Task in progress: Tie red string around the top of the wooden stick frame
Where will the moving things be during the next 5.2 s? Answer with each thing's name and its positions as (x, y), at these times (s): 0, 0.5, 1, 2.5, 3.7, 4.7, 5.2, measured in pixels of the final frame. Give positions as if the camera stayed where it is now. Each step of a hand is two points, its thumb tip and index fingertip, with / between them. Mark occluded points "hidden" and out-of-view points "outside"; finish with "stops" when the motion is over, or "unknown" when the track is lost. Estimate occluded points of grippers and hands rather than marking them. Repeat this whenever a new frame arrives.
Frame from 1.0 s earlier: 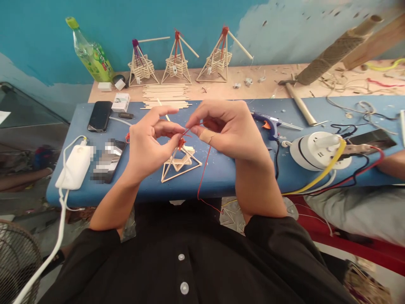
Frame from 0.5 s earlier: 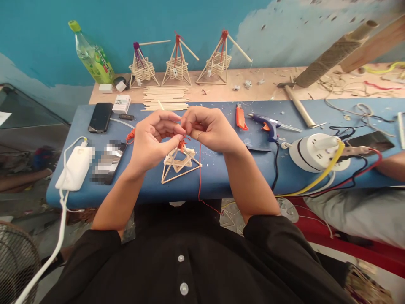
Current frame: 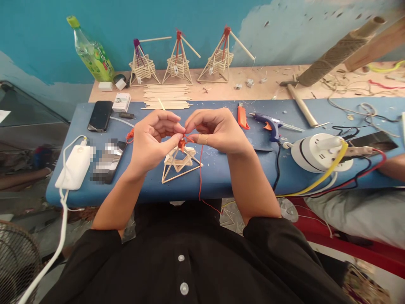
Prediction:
left hand: (184, 136)/(178, 123) (186, 135)/(177, 121) (185, 133)/(173, 119) (184, 138)/(178, 127) (164, 143)/(161, 137) (165, 151)/(166, 152) (164, 154)/(160, 160)

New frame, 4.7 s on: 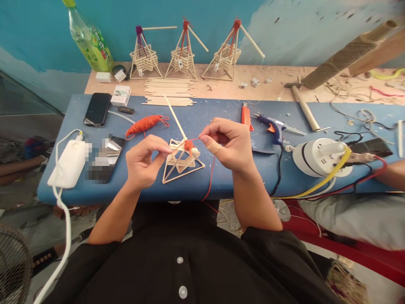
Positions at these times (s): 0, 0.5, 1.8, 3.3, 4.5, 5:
left hand: (170, 152)/(171, 154) (169, 155)/(164, 161) (194, 129)/(183, 123) (187, 138)/(181, 117) (185, 143)/(182, 136) (179, 144)/(178, 131)
right hand: (199, 138)/(200, 142) (195, 140)/(196, 144) (197, 145)/(201, 148) (190, 137)/(189, 139) (187, 141)/(193, 135) (190, 138)/(199, 131)

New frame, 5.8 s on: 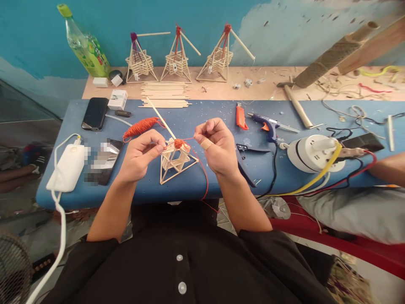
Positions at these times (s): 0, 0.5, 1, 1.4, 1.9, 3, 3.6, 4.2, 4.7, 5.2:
wooden stick pyramid frame: (178, 160) (177, 161) (176, 161) (179, 163) (183, 165) stops
length of red string: (184, 141) (181, 144) (180, 146) (183, 145) (185, 143) (189, 143) (187, 145) stops
left hand: (167, 145)/(164, 152) (165, 145)/(163, 149) (165, 143)/(161, 149) (169, 143)/(163, 147) (186, 141)/(177, 134) (189, 144)/(176, 116) (183, 144)/(178, 123) (181, 143)/(177, 133) (166, 147)/(148, 144) (184, 151)/(182, 144)
right hand: (194, 137)/(209, 133) (193, 131)/(210, 128) (191, 132)/(209, 127) (196, 131)/(213, 128) (186, 137)/(209, 130) (187, 138)/(191, 138) (184, 143)/(187, 149) (178, 142)/(186, 145) (195, 142)/(199, 149) (198, 132)/(197, 145)

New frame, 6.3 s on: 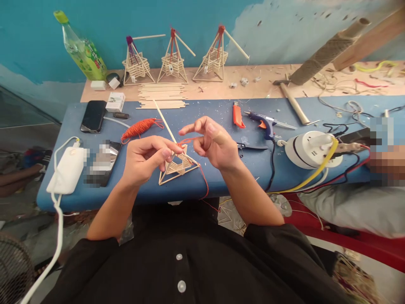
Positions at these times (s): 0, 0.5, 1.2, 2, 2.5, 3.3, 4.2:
length of red string: (186, 142) (183, 142) (185, 149) (176, 163) (175, 175) (174, 186) (160, 205)
left hand: (174, 150)/(170, 159) (177, 177)/(164, 147) (177, 171)/(168, 156) (175, 170)/(167, 155) (167, 170)/(163, 160) (178, 216)/(177, 213) (174, 221)/(175, 219)
right hand: (198, 126)/(194, 134) (181, 150)/(184, 151) (184, 155)/(188, 157) (171, 191)/(168, 190) (171, 201)/(168, 198) (173, 222)/(170, 222) (228, 225)/(223, 224)

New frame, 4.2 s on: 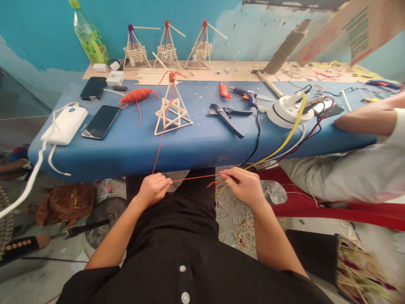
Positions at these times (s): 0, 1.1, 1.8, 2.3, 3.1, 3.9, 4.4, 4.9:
length of red string: (156, 165) (165, 156) (165, 155) (166, 154) (167, 150) (172, 132) (170, 144) (173, 132)
left hand: (171, 182)/(171, 183) (201, 191)/(205, 170) (177, 168)/(177, 172) (150, 150)/(150, 151) (161, 130)/(162, 131) (168, 135)/(170, 137) (161, 131)/(163, 132) (164, 133)/(164, 138)
right hand: (223, 175)/(218, 176) (196, 190)/(197, 195) (189, 157)/(189, 159) (181, 124)/(171, 122) (179, 125)/(174, 117) stops

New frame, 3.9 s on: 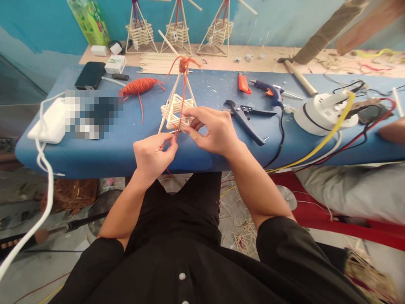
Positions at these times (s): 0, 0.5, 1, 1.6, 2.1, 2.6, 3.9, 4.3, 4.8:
length of red string: (177, 135) (174, 149) (178, 135) (180, 127) (176, 139) (177, 138) (180, 122) (180, 121) (180, 111)
left hand: (172, 138)/(175, 141) (163, 134)/(166, 134) (168, 135)/(167, 142) (172, 137)/(174, 144) (164, 134)/(166, 137) (165, 133)/(164, 134) (172, 131)/(178, 126) stops
right hand: (187, 128)/(180, 118) (186, 128)/(179, 118) (186, 129)/(179, 119) (188, 128)/(181, 123) (189, 129)/(178, 124) (189, 128)/(177, 127) (190, 128)/(178, 128) (190, 128)/(179, 129) (186, 125)/(176, 126)

